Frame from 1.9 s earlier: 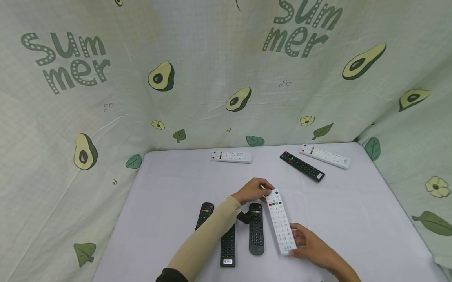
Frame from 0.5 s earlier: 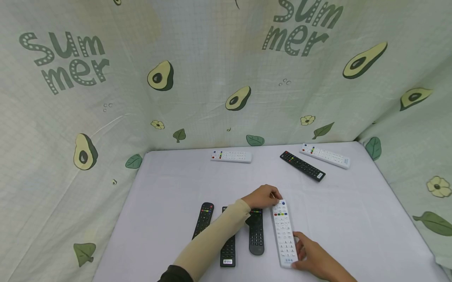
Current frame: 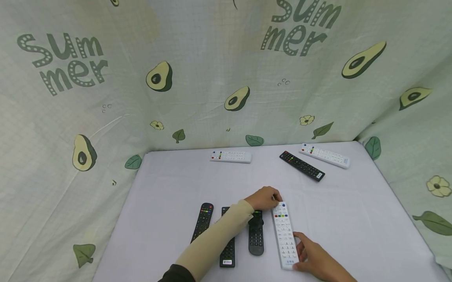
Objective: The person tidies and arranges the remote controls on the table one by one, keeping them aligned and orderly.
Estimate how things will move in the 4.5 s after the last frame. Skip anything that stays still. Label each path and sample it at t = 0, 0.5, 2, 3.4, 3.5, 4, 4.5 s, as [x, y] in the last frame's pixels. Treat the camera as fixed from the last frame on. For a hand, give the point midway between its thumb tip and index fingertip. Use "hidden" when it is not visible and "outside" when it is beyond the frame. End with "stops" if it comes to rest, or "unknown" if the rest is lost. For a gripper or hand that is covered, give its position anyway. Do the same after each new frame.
left hand: [283, 206] [282, 207] [229, 175] [211, 160] stops
right hand: [296, 254] [295, 252] [284, 201] [256, 161] [254, 160] [249, 158] [252, 161]

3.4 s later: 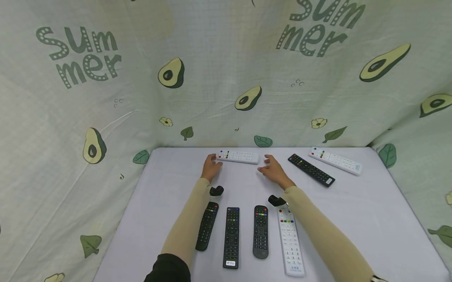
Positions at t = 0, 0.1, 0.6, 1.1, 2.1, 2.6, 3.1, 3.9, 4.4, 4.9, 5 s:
white remote control: [237, 157] [237, 157] [238, 157] [240, 160] [256, 174] [270, 183] [281, 195] [300, 216] [309, 225] [314, 232] [315, 233]
left hand: [219, 159] [219, 158] [221, 158] [221, 160] [234, 167] [246, 172] [259, 176] [285, 188] [299, 195] [307, 202] [308, 203]
right hand: [264, 162] [263, 161] [258, 159] [261, 163] [279, 179] [292, 193] [301, 210] [315, 237] [323, 249] [327, 257] [328, 257]

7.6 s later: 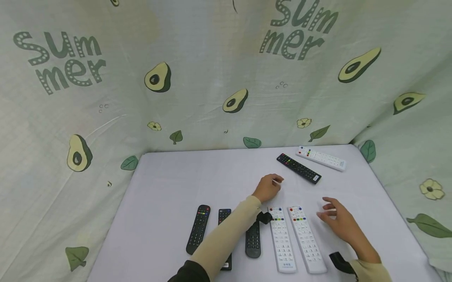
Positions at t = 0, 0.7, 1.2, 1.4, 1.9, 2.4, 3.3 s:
black remote control with white sticker: [299, 168] [299, 168] [299, 168] [298, 168] [298, 171] [299, 176] [300, 195]
left hand: [285, 186] [277, 172] [277, 169] [278, 168] [281, 168] [280, 167] [281, 176]
right hand: [326, 208] [323, 181] [318, 180] [320, 180] [320, 182] [320, 187] [323, 208]

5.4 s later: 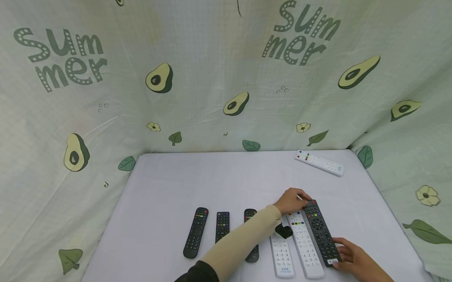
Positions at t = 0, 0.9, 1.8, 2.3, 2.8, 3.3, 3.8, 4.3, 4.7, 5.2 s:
white remote control: [319, 163] [319, 163] [319, 163] [319, 163] [319, 163] [319, 163] [319, 163] [319, 163] [316, 163] [308, 168]
left hand: [314, 205] [316, 208] [318, 212] [311, 206] [298, 194] [284, 184] [272, 176] [271, 173] [272, 172] [273, 169]
right hand: [337, 258] [339, 264] [343, 262] [346, 240] [347, 202] [352, 180] [354, 173] [347, 169] [343, 169] [334, 172]

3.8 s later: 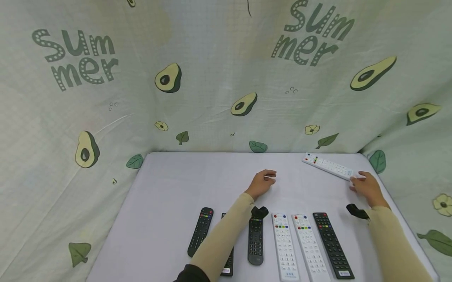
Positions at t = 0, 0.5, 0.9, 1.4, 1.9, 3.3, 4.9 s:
white remote control: [328, 166] [328, 166] [325, 166] [317, 171] [313, 173] [308, 180] [333, 218]
left hand: [279, 178] [278, 175] [279, 174] [280, 171] [280, 173] [285, 177] [310, 195]
right hand: [365, 178] [358, 174] [353, 174] [344, 176] [339, 177] [334, 185] [360, 238]

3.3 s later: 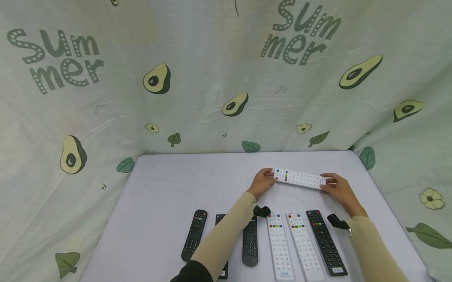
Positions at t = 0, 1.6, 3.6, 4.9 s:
white remote control: [300, 179] [325, 215] [348, 242] [351, 247]
left hand: [278, 176] [302, 193] [334, 211] [341, 219]
right hand: [326, 183] [352, 234] unknown

